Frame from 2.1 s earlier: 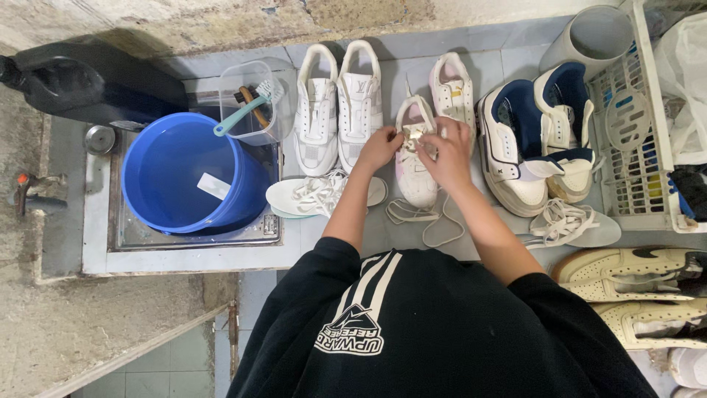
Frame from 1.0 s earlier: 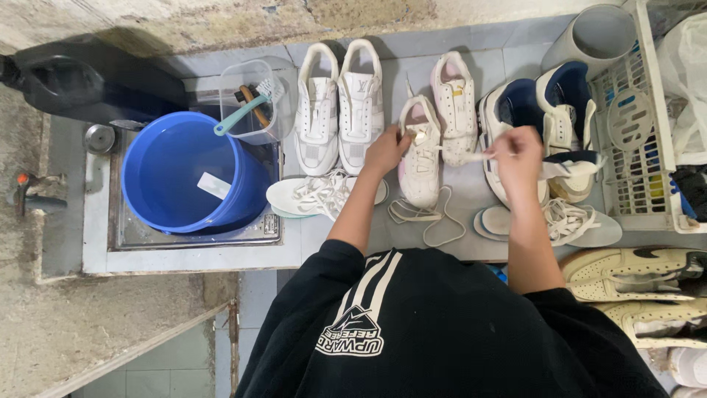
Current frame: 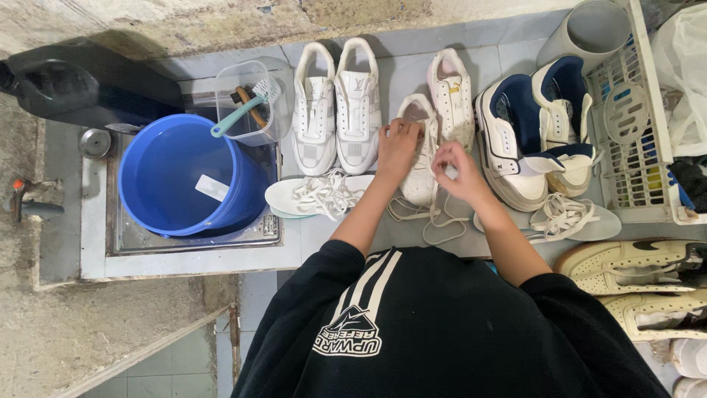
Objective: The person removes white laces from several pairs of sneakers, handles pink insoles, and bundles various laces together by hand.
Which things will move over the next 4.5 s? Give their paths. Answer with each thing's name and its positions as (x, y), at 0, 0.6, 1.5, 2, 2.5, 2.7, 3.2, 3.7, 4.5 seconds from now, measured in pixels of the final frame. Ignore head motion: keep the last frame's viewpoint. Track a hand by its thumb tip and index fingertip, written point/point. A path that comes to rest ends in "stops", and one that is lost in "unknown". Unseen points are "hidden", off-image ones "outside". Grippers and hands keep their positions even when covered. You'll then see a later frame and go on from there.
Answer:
white and pink sneaker: (419, 153) (417, 149) (408, 150) (406, 152) (404, 142) (407, 143) (418, 149) stops
white shoelace: (431, 153) (431, 153) (414, 144) (396, 134) (401, 132) (387, 118) (413, 137) (424, 142) (419, 147)
left hand: (413, 142)/(418, 130) (417, 137)/(414, 125) (393, 118)/(399, 120) (360, 101)/(374, 92) (377, 94)/(387, 99) (365, 91)/(372, 93) (416, 133)/(400, 142) (418, 136)/(403, 142) (406, 152)/(399, 149)
right hand: (434, 169)/(438, 160) (428, 139)/(433, 118) (418, 146)/(427, 127) (415, 148)/(421, 129) (421, 139)/(430, 129) (424, 135)/(433, 118) (425, 155)/(427, 146) (433, 148)/(438, 146) (425, 148)/(427, 145)

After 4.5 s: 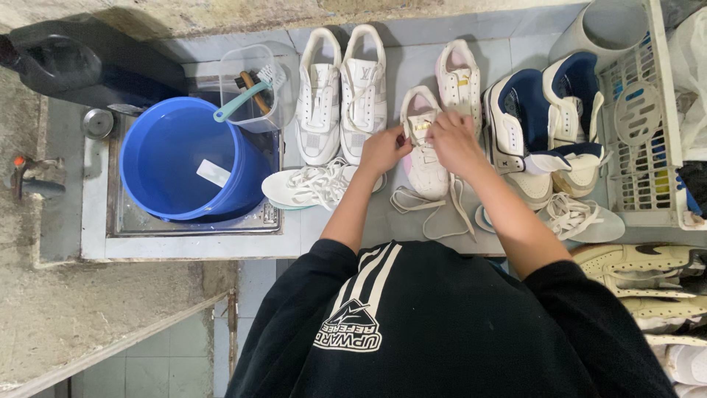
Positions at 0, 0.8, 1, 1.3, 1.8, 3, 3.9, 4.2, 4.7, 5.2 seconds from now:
white shoelace: (424, 139) (443, 135) (434, 137) (416, 138) (444, 141) (420, 149) (432, 136) (435, 136) (428, 140) (423, 141)
left hand: (410, 144)/(404, 141) (406, 141)/(399, 137) stops
right hand: (431, 141)/(432, 138) (459, 134)/(464, 130) (445, 146)/(444, 127) (412, 143)/(412, 139) (547, 117)/(546, 115) (425, 149)/(429, 143) (443, 138)/(445, 134) (446, 142)/(456, 130) (447, 130)/(450, 127) (433, 141)/(431, 130)

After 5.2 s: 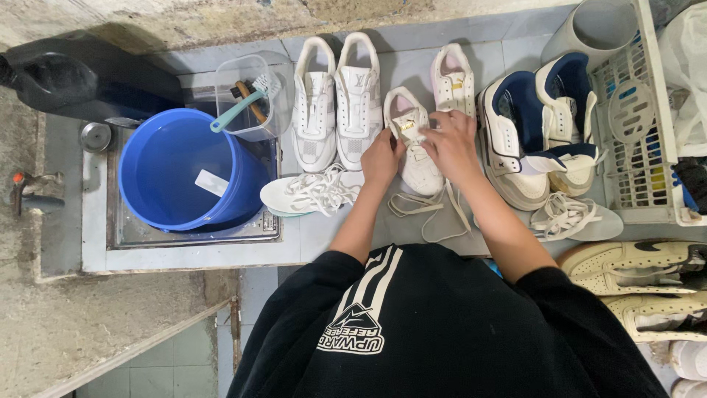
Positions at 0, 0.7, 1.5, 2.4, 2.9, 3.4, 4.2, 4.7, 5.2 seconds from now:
white shoelace: (419, 145) (442, 137) (412, 140) (387, 135) (378, 135) (423, 149) (436, 151) (406, 137) (412, 147)
left hand: (401, 142)/(392, 138) (405, 144)/(403, 129) (403, 138)/(402, 133) (351, 117)/(361, 122) (350, 124)/(355, 121) (391, 140)/(405, 124) (410, 154)/(416, 142) (389, 151)/(388, 134) (402, 156)/(398, 137)
right hand: (428, 145)/(426, 134) (449, 123)/(448, 105) (431, 132)/(430, 125) (431, 133)/(430, 127) (433, 133)/(433, 126) (411, 174)/(413, 161) (439, 156)/(441, 143) (407, 125)/(411, 112) (414, 154)/(406, 141)

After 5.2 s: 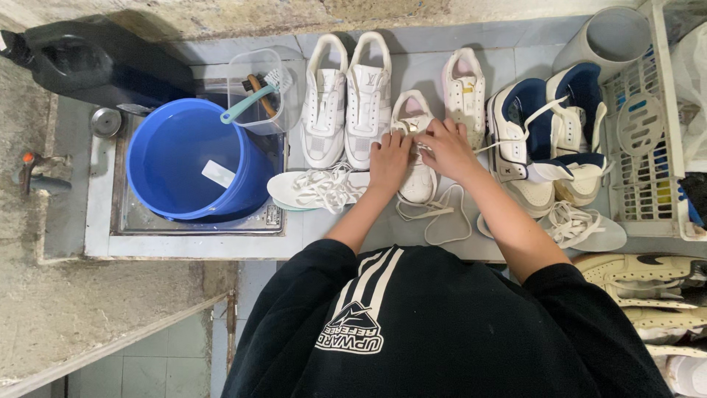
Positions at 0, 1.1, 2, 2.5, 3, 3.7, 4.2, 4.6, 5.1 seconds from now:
white and pink sneaker: (416, 147) (423, 147) (420, 145) (424, 145) (431, 145) (428, 144) (422, 143) stops
white shoelace: (422, 148) (424, 151) (392, 136) (382, 144) (430, 152) (430, 151) (423, 149) (475, 132) (492, 132)
left hand: (411, 157)/(409, 137) (419, 136)/(420, 145) (353, 135)/(363, 120) (344, 128)/(343, 123) (427, 140)/(414, 136) (417, 142)/(408, 139) (411, 140)/(403, 139) (410, 140)/(403, 139) (425, 146)/(425, 129)
right hand: (424, 155)/(417, 141) (438, 140)/(442, 137) (442, 136)/(454, 136) (435, 141)/(446, 139) (439, 156)/(445, 151) (438, 144)/(439, 142) (427, 147)/(425, 137) (544, 92)/(552, 91) (438, 125)/(446, 108)

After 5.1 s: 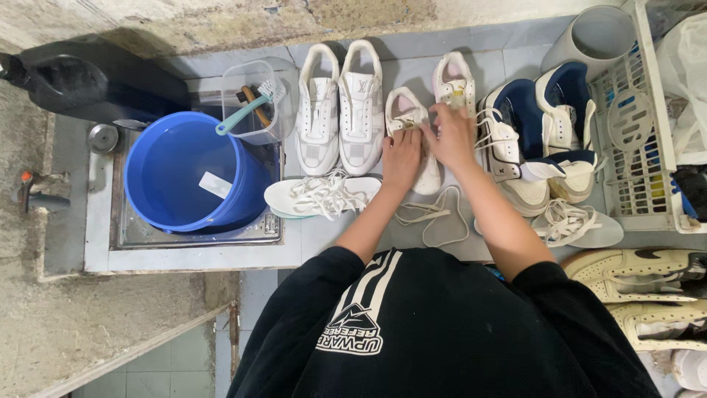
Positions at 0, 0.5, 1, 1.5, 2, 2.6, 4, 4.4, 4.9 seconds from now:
white shoelace: (482, 130) (482, 133) (406, 142) (402, 143) (393, 145) (381, 140) (422, 145) (438, 145) (423, 147)
left hand: (417, 147)/(416, 131) (419, 147)/(419, 130) (389, 139)/(397, 136) (378, 133)/(386, 139) (343, 136)/(348, 118) (344, 120)/(356, 118) (420, 145)/(400, 142) (410, 145)/(397, 143) (410, 148)/(398, 146)
right hand: (428, 126)/(435, 109) (427, 138)/(427, 126) (432, 143)/(434, 137) (435, 144)/(437, 136) (433, 149)/(435, 141) (430, 156)/(428, 141) (425, 156)/(423, 146) (450, 138)/(457, 133) (418, 156)/(422, 150)

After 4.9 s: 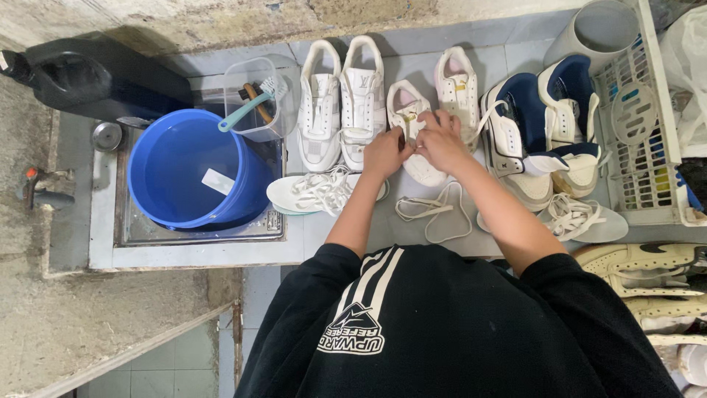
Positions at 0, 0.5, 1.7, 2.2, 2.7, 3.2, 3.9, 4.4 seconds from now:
white shoelace: (424, 144) (421, 146) (439, 131) (436, 146) (442, 159) (442, 159) (422, 151) (419, 156)
left hand: (411, 145)/(399, 143) (408, 146)/(398, 140) (403, 143)/(393, 134) (406, 144)/(393, 136) (416, 149)/(416, 141) (425, 151)/(425, 138) (407, 141)/(411, 139) (409, 144)/(413, 149)
right hand: (419, 153)/(423, 147) (429, 145)/(430, 129) (450, 114)/(453, 111) (431, 142)/(436, 137) (438, 143)/(439, 129) (434, 136)/(442, 124) (436, 136)/(443, 126) (435, 147)/(444, 137)

